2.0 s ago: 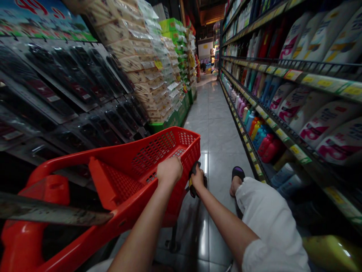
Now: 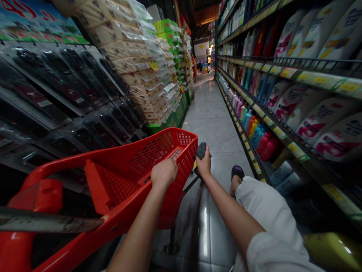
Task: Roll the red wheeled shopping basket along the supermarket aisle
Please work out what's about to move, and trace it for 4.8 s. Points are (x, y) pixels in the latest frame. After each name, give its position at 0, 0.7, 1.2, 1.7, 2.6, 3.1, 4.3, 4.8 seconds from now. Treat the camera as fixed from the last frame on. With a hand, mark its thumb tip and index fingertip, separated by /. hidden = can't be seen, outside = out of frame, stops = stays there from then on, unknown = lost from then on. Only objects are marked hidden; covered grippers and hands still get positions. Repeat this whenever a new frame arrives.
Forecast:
red wheeled shopping basket: (141, 175) (142, 176) (142, 176) (143, 176) (143, 176) (143, 176) (112, 192) (108, 206)
gray and yellow cleaning cloth: (200, 153) (198, 153) (191, 159) (187, 178) (176, 157) (197, 147) (144, 182) (125, 193)
left hand: (175, 159)/(172, 167) (177, 161)/(173, 169) (176, 161)/(173, 169) (170, 163)/(168, 164) (145, 183)/(146, 187) (138, 189)/(141, 193) outside/(52, 174) outside/(46, 206)
right hand: (197, 158)/(204, 145) (195, 157)/(199, 144) (190, 159)/(198, 146) (186, 174)/(189, 158) (180, 169)/(167, 156) (196, 151)/(196, 139) (150, 197)/(134, 180) (132, 207)/(112, 199)

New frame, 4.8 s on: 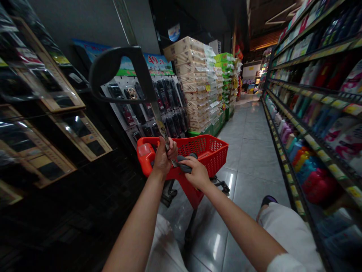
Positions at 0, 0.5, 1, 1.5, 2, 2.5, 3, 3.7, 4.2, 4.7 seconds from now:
red wheeled shopping basket: (192, 159) (194, 154) (193, 153) (192, 152) (194, 152) (194, 153) (195, 153) (200, 152) (202, 150) (202, 150)
gray and yellow cleaning cloth: (186, 163) (192, 165) (211, 161) (198, 169) (211, 163) (199, 173) (208, 163) (216, 159) (216, 174) (214, 180)
left hand: (162, 134)/(172, 149) (166, 133)/(176, 147) (171, 130)/(181, 145) stops
right hand: (188, 173)/(179, 164) (193, 179)/(187, 161) (211, 161)/(209, 153) (198, 180)/(193, 166) (209, 162)/(209, 156) (199, 182)/(194, 171) (207, 168)/(207, 157) (213, 164)/(221, 153) (217, 166)/(220, 160) (213, 175)/(217, 168)

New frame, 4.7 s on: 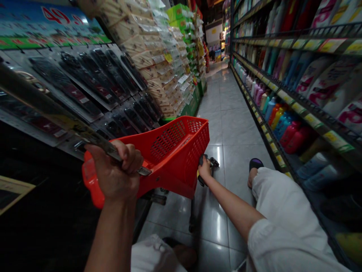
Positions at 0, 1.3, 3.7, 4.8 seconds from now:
gray and yellow cleaning cloth: (201, 168) (195, 191) (195, 184) (181, 168)
left hand: (86, 137)/(126, 162) (98, 131)/(131, 153) (91, 137)/(128, 160) (99, 128)/(130, 152)
right hand: (199, 163)/(201, 153) (194, 184)/(194, 173) (195, 177)/(197, 165) (184, 178)/(181, 159)

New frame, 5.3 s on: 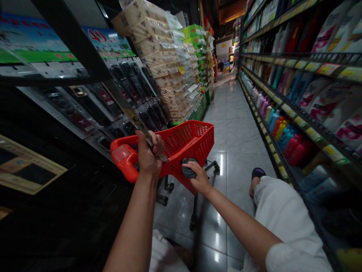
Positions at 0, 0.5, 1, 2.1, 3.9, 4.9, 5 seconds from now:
gray and yellow cleaning cloth: (188, 168) (192, 176) (183, 153) (183, 167) (194, 186) (176, 162) (171, 169)
left hand: (137, 127)/(155, 145) (137, 126)/(156, 144) (137, 127)/(156, 144) (145, 124)/(163, 140) (148, 120)/(165, 137) (137, 147)/(147, 152) (140, 150)/(150, 157)
right hand: (192, 177)/(182, 166) (195, 185)/(186, 171) (185, 161)/(174, 149) (180, 184)/(180, 163) (193, 185)/(199, 171) (176, 178)/(174, 155) (173, 182)/(167, 160)

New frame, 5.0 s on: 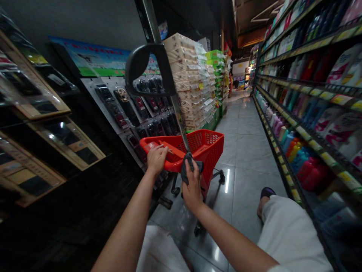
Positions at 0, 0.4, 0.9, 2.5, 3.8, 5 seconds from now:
red wheeled shopping basket: (191, 151) (190, 151) (194, 151) (203, 150) (203, 149) (206, 150)
gray and yellow cleaning cloth: (189, 167) (194, 167) (225, 161) (237, 146) (242, 137) (184, 165)
left hand: (167, 147)/(172, 154) (178, 148)/(180, 153) (204, 144)/(204, 143) (192, 143)/(188, 152) (197, 142)/(192, 152) (179, 133)/(197, 154)
right hand: (189, 179)/(187, 159) (193, 179)/(194, 159) (223, 162)/(230, 147) (237, 147)/(244, 135) (244, 135)/(242, 127) (181, 173)/(172, 164)

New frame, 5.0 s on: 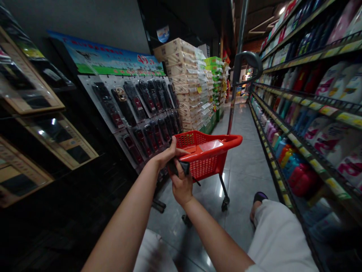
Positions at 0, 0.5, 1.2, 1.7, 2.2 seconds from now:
gray and yellow cleaning cloth: (180, 168) (186, 162) (203, 157) (235, 148) (220, 168)
left hand: (176, 136)/(193, 158) (180, 136)/(192, 156) (194, 140)/(194, 145) (200, 152)/(196, 142) (204, 152)/(199, 143)
right hand: (176, 176)/(167, 167) (184, 172)/(176, 162) (201, 167)/(193, 156) (235, 148)/(238, 137) (222, 164)/(225, 157)

